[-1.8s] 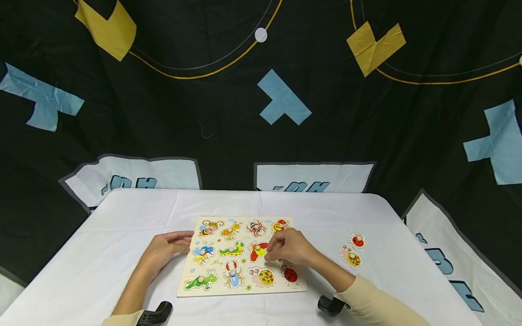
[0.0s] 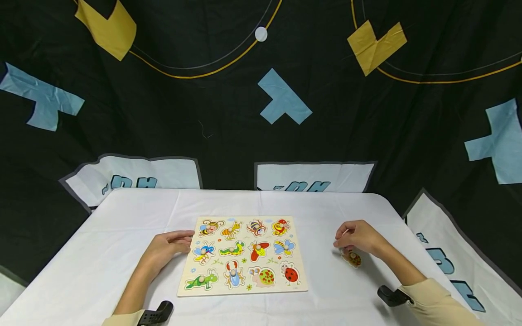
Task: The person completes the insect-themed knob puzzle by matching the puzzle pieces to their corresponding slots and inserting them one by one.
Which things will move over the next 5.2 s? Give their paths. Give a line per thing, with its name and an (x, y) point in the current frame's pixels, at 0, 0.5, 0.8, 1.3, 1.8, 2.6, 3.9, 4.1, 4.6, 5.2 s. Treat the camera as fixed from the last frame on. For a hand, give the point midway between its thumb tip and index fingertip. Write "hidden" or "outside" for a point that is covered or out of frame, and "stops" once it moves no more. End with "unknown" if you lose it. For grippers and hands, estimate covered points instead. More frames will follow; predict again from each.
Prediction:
snail puzzle piece: (352, 258) (352, 258) (352, 258) (351, 258) (351, 257) (347, 256) (321, 252) (316, 251) (304, 254) (289, 262)
right hand: (328, 241) (340, 248) (342, 252) (343, 255) (344, 256) (340, 254) (314, 249) (310, 249) (298, 251) (284, 258)

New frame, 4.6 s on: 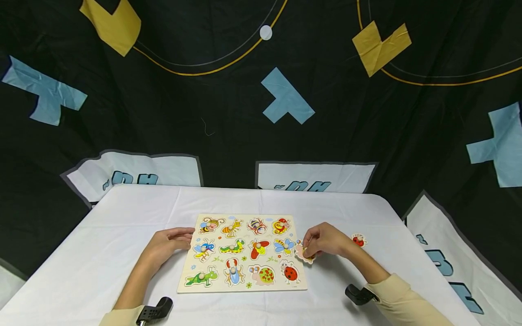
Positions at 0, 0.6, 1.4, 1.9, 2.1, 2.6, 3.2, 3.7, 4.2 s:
snail puzzle piece: (304, 254) (289, 261) (270, 270) (263, 274) stops
right hand: (298, 250) (284, 257) (266, 266) (258, 271) (257, 272) (256, 274) (256, 273) (257, 272) (264, 265)

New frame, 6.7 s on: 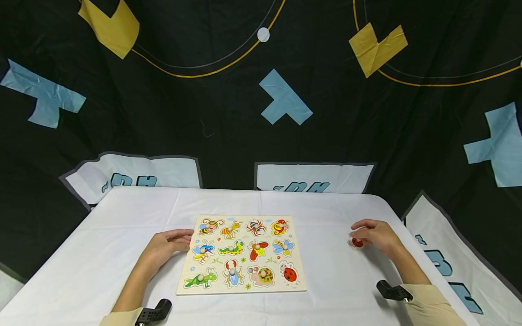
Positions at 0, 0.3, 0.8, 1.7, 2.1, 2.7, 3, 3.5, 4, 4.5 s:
red ladybug puzzle piece: (357, 242) (357, 242) (357, 242) (356, 242) (356, 242) (355, 241) (350, 243) (338, 243) (328, 247) (316, 254)
right hand: (344, 230) (347, 233) (349, 237) (349, 240) (349, 240) (347, 239) (343, 239) (330, 239) (319, 243) (307, 250)

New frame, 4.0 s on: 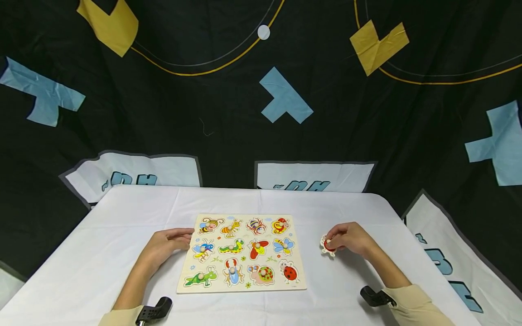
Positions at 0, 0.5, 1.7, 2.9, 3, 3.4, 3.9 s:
red ladybug puzzle piece: (328, 245) (316, 253) (291, 268) (290, 272) stops
right hand: (319, 242) (307, 249) (284, 266) (281, 269) stops

